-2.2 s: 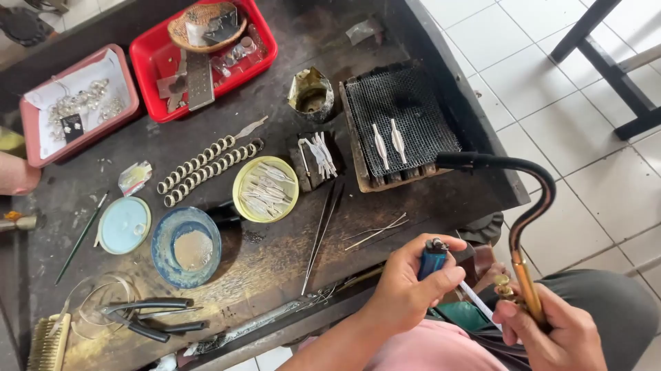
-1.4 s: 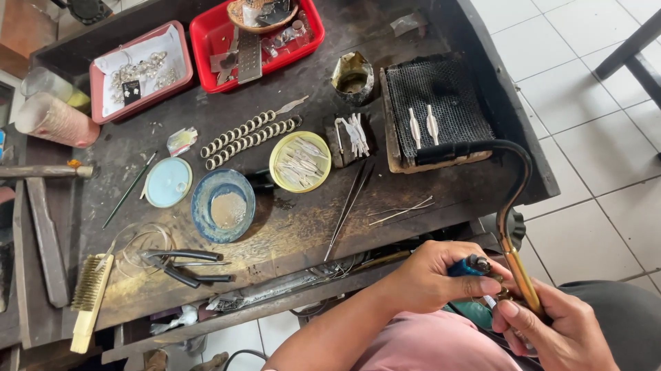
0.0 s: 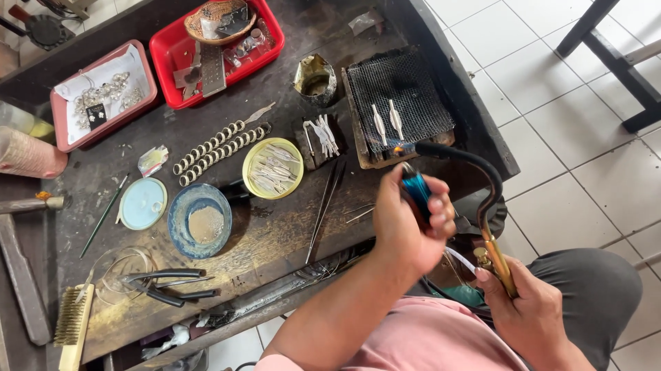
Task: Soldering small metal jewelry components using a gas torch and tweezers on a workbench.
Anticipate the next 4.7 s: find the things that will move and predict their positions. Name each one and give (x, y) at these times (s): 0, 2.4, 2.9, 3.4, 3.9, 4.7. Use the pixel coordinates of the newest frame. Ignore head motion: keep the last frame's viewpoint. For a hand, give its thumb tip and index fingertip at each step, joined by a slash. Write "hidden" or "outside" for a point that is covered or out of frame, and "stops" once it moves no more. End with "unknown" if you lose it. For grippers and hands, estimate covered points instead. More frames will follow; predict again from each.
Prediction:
gas torch with curved black neck and brass handle: (493, 196) hidden (530, 145) (530, 153) (545, 152) (527, 140)
blue lighter: (415, 190) hidden hidden hidden hidden (274, 188)
long metal tweezers: (325, 208) (300, 206) (289, 219) (290, 219) (281, 220) (315, 204)
left hand: (404, 169)/(440, 189) (303, 194)/(291, 184) (306, 203)/(302, 195) (308, 205)/(304, 196) (304, 210)/(300, 201) (327, 188)/(320, 179)

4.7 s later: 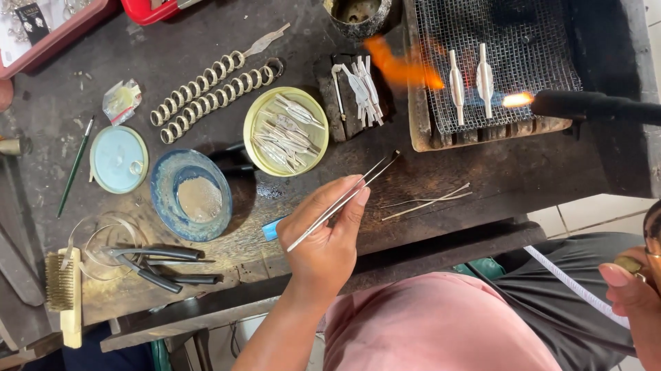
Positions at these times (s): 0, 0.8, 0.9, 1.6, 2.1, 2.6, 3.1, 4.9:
gas torch with curved black neck and brass handle: (646, 115) (659, 176) (656, 173) outside outside outside outside hidden
long metal tweezers: (342, 202) (353, 196) (377, 183) (402, 178) (401, 176) (402, 178) (401, 180) outside
left hand: (365, 194)/(356, 181) (382, 178)/(378, 164) (406, 169)/(403, 154) (428, 162)/(425, 150) (426, 163)/(423, 150) (425, 163)/(423, 150) (424, 164)/(421, 153) outside
right hand: (607, 271)/(621, 278) (604, 269)/(614, 262) (607, 265)/(617, 264) (602, 268)/(616, 262) (621, 275)/(632, 265) (601, 273)/(617, 261) (625, 271)/(635, 258) unknown

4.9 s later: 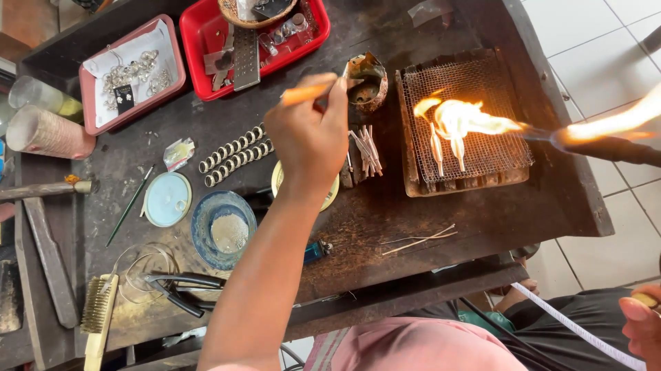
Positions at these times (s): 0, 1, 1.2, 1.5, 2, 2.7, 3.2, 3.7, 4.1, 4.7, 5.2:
gas torch with curved black neck and brass handle: hidden (629, 235) (635, 215) (652, 201) (634, 215) (607, 206) (609, 210) (595, 226) (620, 225) (590, 201) (591, 225)
long metal tweezers: (320, 90) (378, 214) (376, 213) (375, 213) (380, 211) stops
left hand: (339, 84)/(343, 84) (397, 201)/(392, 194) (396, 202)/(390, 195) (395, 202)/(390, 195) (399, 200)/(394, 193) (399, 199)/(395, 192) (400, 197)/(396, 190) (402, 198)/(397, 191) (396, 198)/(391, 189) (398, 198)/(394, 191) (400, 198)/(396, 192)

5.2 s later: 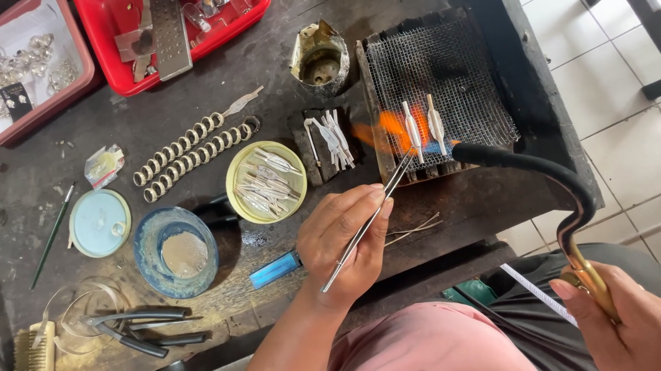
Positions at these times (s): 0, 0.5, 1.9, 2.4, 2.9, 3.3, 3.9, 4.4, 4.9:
gas torch with curved black neck and brass handle: (586, 201) (597, 174) (596, 202) (594, 202) (593, 203) (591, 204) (589, 201) (600, 200) (599, 201)
right hand: (558, 286)/(564, 279) (557, 265)/(566, 259) (558, 285)/(563, 278) (557, 286)/(562, 279) (555, 284)/(563, 279) (555, 285)/(562, 277) (554, 282)/(562, 278) (560, 285)/(565, 274) (560, 286)/(565, 276)

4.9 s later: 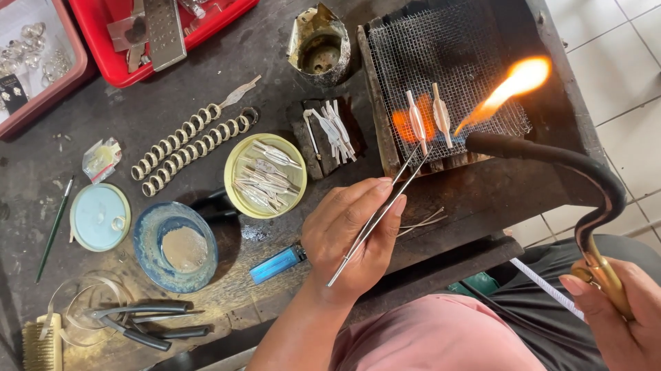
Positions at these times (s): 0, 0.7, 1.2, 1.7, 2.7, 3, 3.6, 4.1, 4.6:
gas torch with curved black neck and brass handle: (613, 196) (610, 200) (632, 201) (640, 229) (650, 261) (630, 192) (641, 132) (649, 192) (659, 164)
long metal tweezers: (377, 214) (336, 210) (299, 223) (271, 270) (324, 256) (297, 237) (339, 215) (306, 239) (317, 204)
thin solder wire: (420, 225) (420, 225) (420, 225) (420, 225) (408, 226) (370, 161) (399, 165) (366, 176) (384, 129)
left hand: (402, 203)/(390, 188) (353, 205)/(337, 193) (319, 214)/(300, 202) (306, 264)/(297, 249) (353, 247)/(352, 249) (304, 238)/(297, 229) (355, 217)/(348, 207) (320, 236)/(314, 231) (334, 194)/(326, 191)
right hand: (568, 284)/(574, 273) (568, 285)/(577, 274) (585, 292)/(592, 279) unknown

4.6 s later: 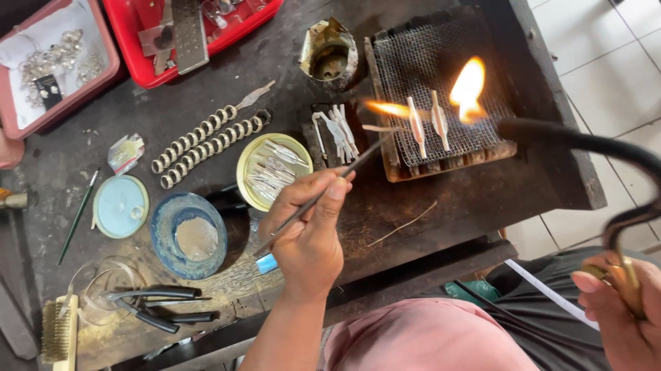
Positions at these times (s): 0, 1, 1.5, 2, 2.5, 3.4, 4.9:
gas torch with curved black neck and brass handle: (651, 175) (610, 96) (625, 194) (616, 210) (625, 209) (648, 182) (617, 209)
long metal tweezers: (322, 195) (263, 87) (311, 189) (330, 198) (329, 198) (332, 208) (338, 203)
thin solder wire: (384, 129) (321, 30) (373, 131) (394, 144) (391, 140) (401, 148) (403, 148)
left hand: (337, 186)/(331, 183) (282, 75)/(281, 74) (322, 187)/(319, 184) (346, 194)/(339, 192) (345, 192)/(340, 191) (356, 196)/(347, 198) (358, 195)/(349, 193)
right hand: (584, 280)/(588, 269) (604, 248)/(599, 251) (581, 288)/(586, 278) (572, 292)/(579, 284) (571, 292)/(578, 282) (605, 285)/(614, 283) (579, 288)/(589, 273)

